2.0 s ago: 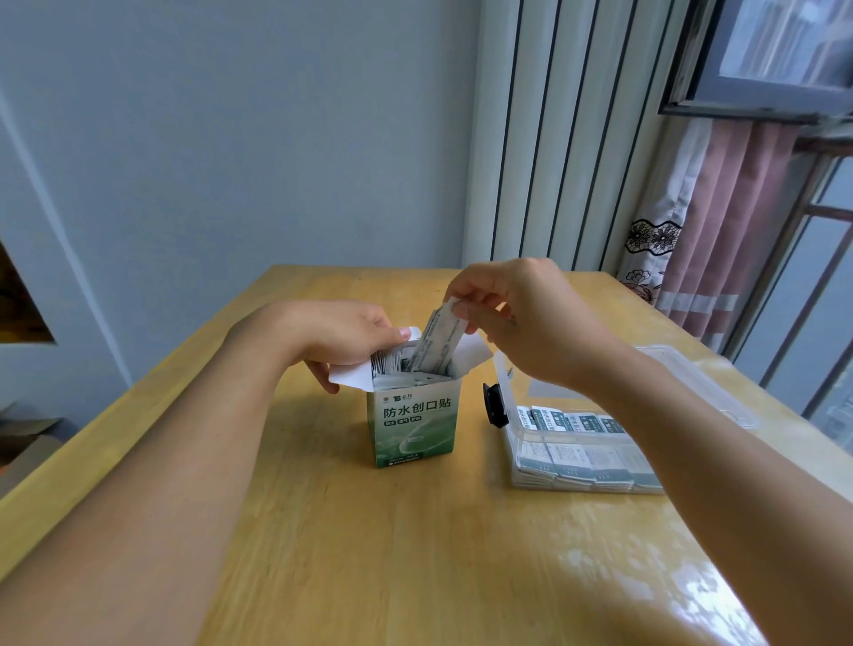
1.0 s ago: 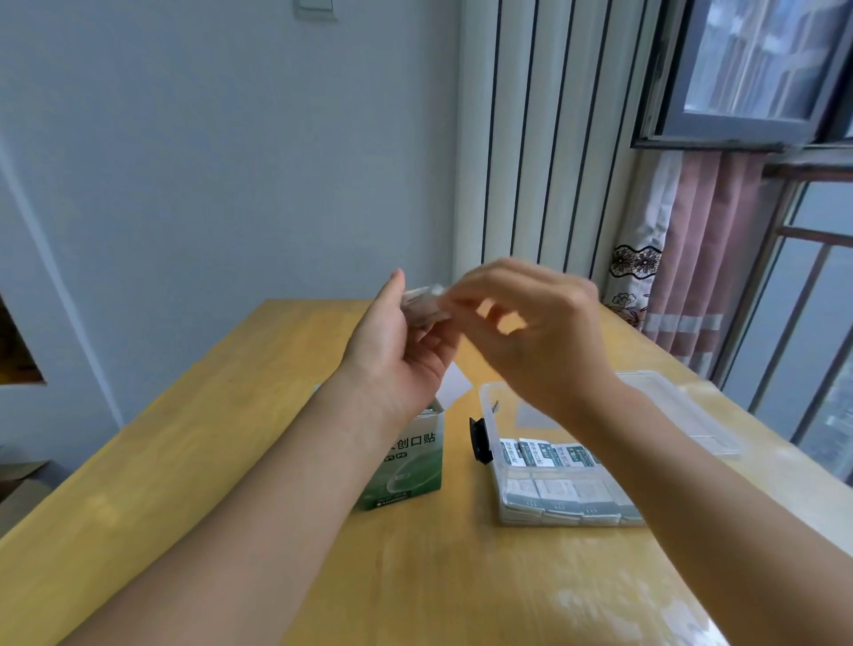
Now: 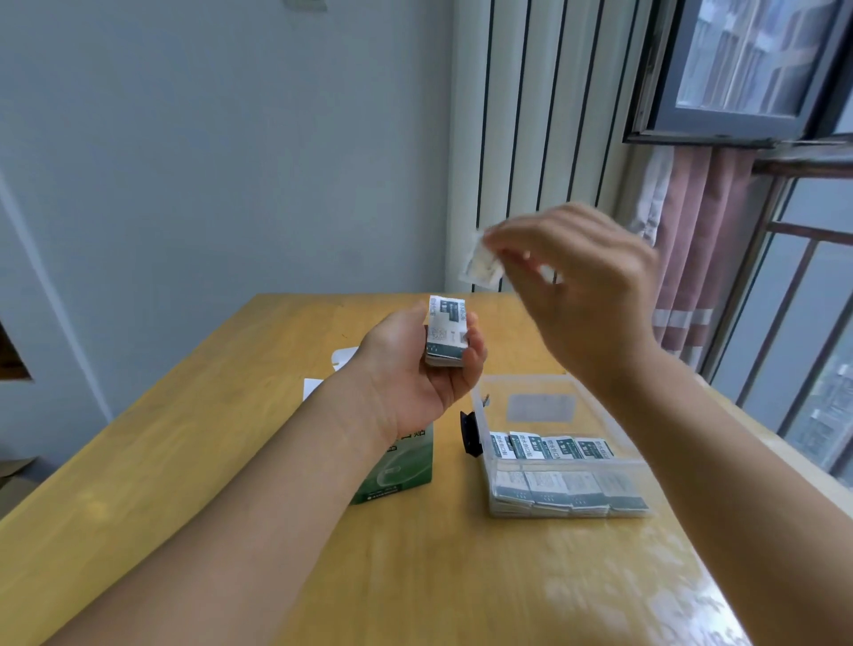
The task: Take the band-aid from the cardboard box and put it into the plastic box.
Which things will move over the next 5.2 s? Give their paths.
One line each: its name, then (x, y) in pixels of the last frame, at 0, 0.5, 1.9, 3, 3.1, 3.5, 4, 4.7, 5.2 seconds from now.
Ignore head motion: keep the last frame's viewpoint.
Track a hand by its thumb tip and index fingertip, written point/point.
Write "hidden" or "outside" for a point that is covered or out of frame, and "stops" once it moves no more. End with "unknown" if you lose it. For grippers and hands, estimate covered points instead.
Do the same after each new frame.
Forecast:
stack of wrapped band-aids: (446, 332) (456, 321) (446, 307) (501, 363) (503, 365) (500, 359) (532, 362) (583, 459) (575, 466)
left hand: (440, 305)/(480, 317) (471, 304)/(490, 304) (442, 278)/(479, 305) (544, 374)/(537, 382) (550, 381)/(539, 388) (533, 375)/(526, 384) (566, 378)/(534, 365) (586, 517)/(526, 479) (575, 515)/(505, 484)
right hand: (502, 229)/(497, 236) (506, 267)/(494, 242) (479, 331)/(476, 331) (510, 321)/(480, 323) (511, 323)/(483, 329) (513, 324)/(488, 326) (547, 340)/(527, 339) (582, 417)/(557, 429) (575, 442)/(548, 439)

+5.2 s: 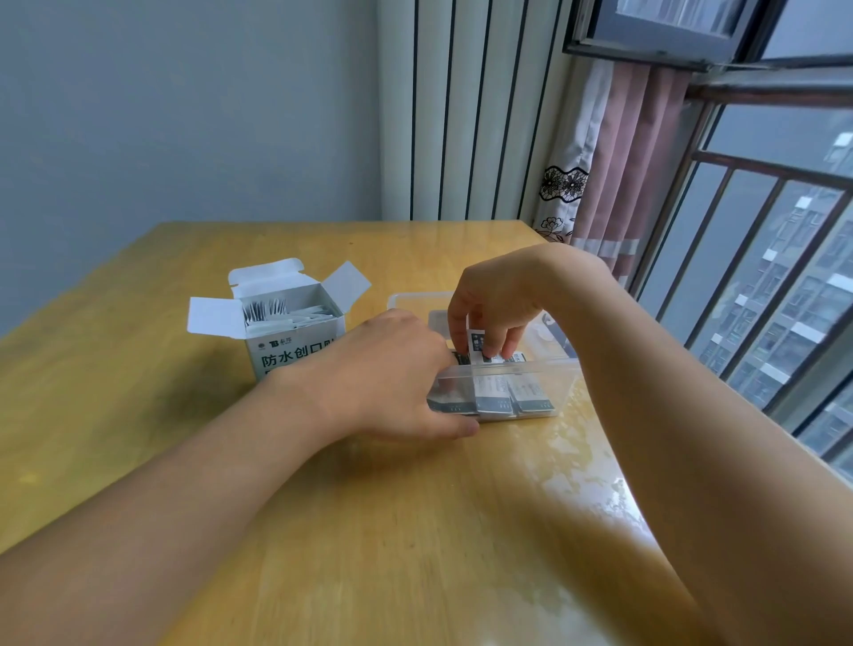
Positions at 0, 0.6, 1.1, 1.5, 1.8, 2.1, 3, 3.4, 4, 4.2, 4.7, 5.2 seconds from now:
green and white cardboard band-aid box: (293, 338) (293, 338) (293, 338) (293, 338) (293, 338) (293, 338) (293, 338) (300, 355) (296, 347) stops
left hand: (483, 417)/(419, 395) (484, 417)/(421, 392) (485, 416)/(420, 391) (488, 417)/(439, 394) (489, 419)/(441, 394) (489, 420)/(434, 397) (475, 286)/(466, 314) (272, 303)/(260, 269) (301, 304)/(326, 279) (300, 298)/(327, 279) (309, 298)/(335, 279) (309, 297)/(333, 279)
right hand: (492, 354)/(466, 353) (490, 361)/(457, 355) (487, 363)/(453, 354) (467, 357)/(461, 345) (476, 368)/(458, 352) (503, 350)/(495, 342) (493, 306)/(476, 302) (325, 290)/(322, 296) (334, 317)/(326, 316) (334, 319)/(326, 315) (346, 307)/(325, 313) (340, 304)/(336, 311)

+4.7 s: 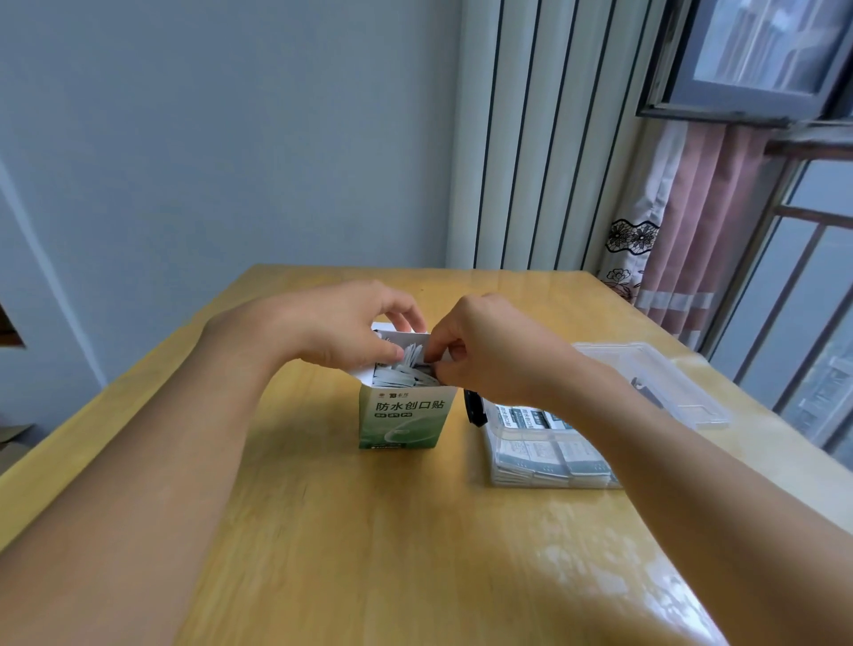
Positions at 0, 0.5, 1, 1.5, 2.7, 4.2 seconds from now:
stack of wrapped band-aids: hidden hidden hidden hidden (458, 291) (492, 312)
left hand: (408, 351)/(431, 334) (407, 350)/(429, 334) (406, 354)/(433, 333) (410, 354)/(440, 331) (465, 226)/(510, 300) (465, 253)/(524, 312)
right hand: (441, 362)/(421, 366) (435, 359)/(430, 365) (427, 368)/(425, 367) (429, 374)/(425, 363) (492, 265)/(486, 267) (503, 266)/(480, 252)

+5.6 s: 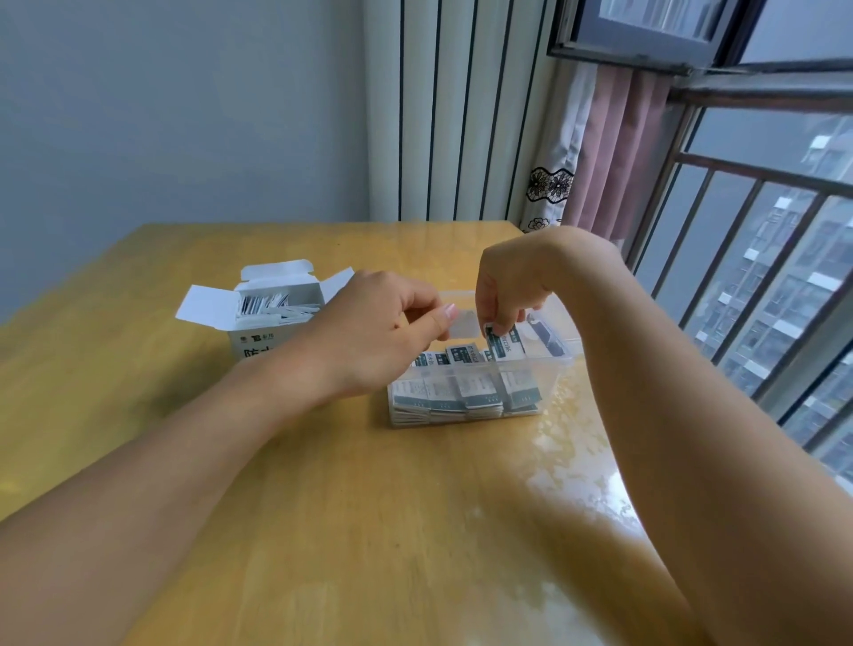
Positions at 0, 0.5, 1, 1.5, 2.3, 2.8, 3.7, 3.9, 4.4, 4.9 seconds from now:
green and white cardboard band-aid box: (277, 328) (277, 328) (277, 328) (274, 350) (259, 349) (269, 352) stops
stack of wrapped band-aids: hidden hidden hidden hidden (287, 295) (354, 219) (370, 227) (370, 238) (350, 222) (381, 233)
left hand: (455, 302)/(448, 340) (451, 299)/(450, 343) (451, 299)/(446, 333) (272, 302)/(263, 301) (278, 313)/(284, 284) (341, 169)/(405, 228) (354, 215)/(390, 216) (355, 232)/(388, 229) (336, 194)/(396, 204) (384, 222)/(414, 220)
right hand: (495, 331)/(485, 326) (501, 333)/(500, 333) (497, 340)/(488, 330) (290, 302)/(291, 308) (292, 286)/(305, 291) (373, 172)/(375, 194) (384, 211)/(394, 191) (388, 194)/(396, 200) (373, 211)/(365, 202) (399, 182)/(387, 165)

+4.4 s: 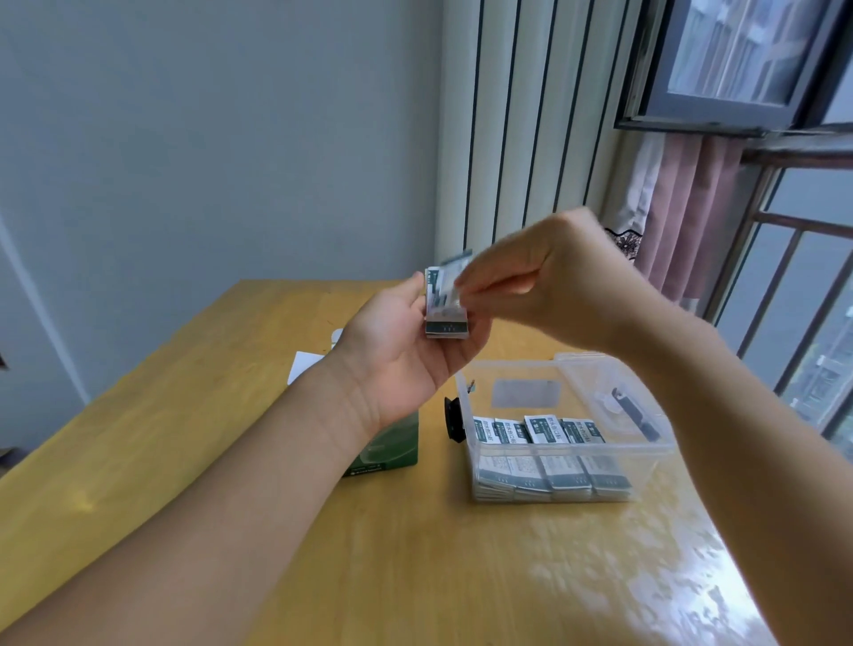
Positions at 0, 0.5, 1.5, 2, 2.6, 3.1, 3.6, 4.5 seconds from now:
stack of wrapped band-aids: (446, 301) (474, 310) (473, 302) (489, 314) (510, 353) (565, 349) (601, 405) (596, 442)
left hand: (435, 275)/(488, 283) (478, 301)/(505, 298) (477, 285)/(498, 303) (512, 324)/(519, 336) (521, 347)/(534, 354) (534, 343)/(529, 340) (583, 479)/(538, 452) (591, 503)/(545, 464)
right hand: (471, 293)/(464, 285) (494, 265)/(480, 248) (501, 341)/(498, 355) (488, 292)/(463, 273) (513, 301)/(490, 311) (570, 316)/(552, 320) (584, 373)/(560, 387) (574, 412)/(552, 405)

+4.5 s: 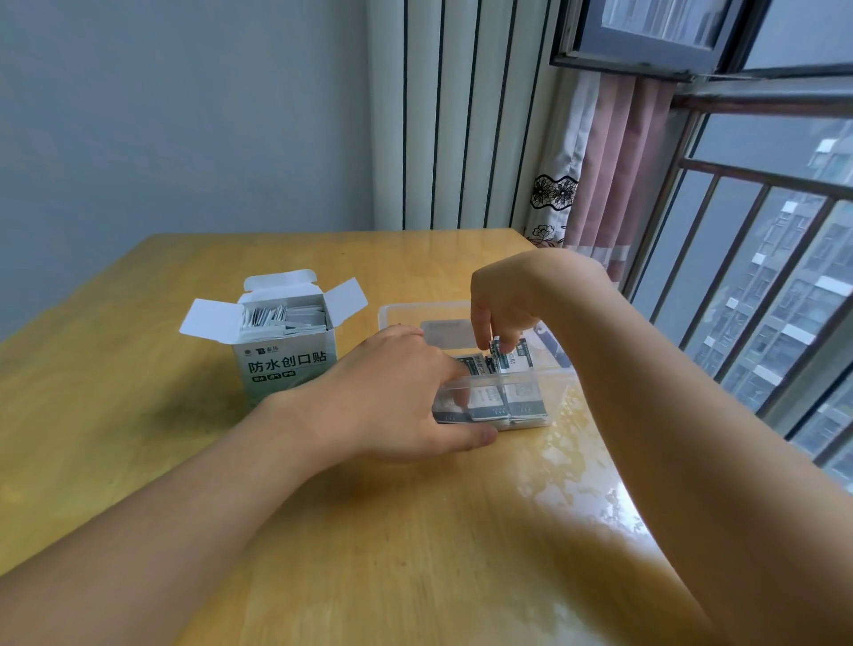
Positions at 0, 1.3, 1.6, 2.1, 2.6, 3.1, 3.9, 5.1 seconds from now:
stack of wrapped band-aids: hidden hidden hidden (316, 277) (362, 229) (412, 258) (444, 357) (450, 393)
left hand: (503, 428)/(468, 399) (274, 321)/(278, 314) (280, 322)/(287, 312) (317, 284)/(309, 269) (355, 212)/(398, 234) (418, 254)/(437, 261) (462, 354)/(392, 393) (459, 335)/(403, 395)
right hand: (499, 349)/(480, 345) (319, 314)/(313, 311) (314, 315)/(315, 316) (333, 232)/(338, 245) (389, 192)/(369, 160) (429, 216)/(411, 209) (448, 326)/(430, 327) (443, 360)/(438, 351)

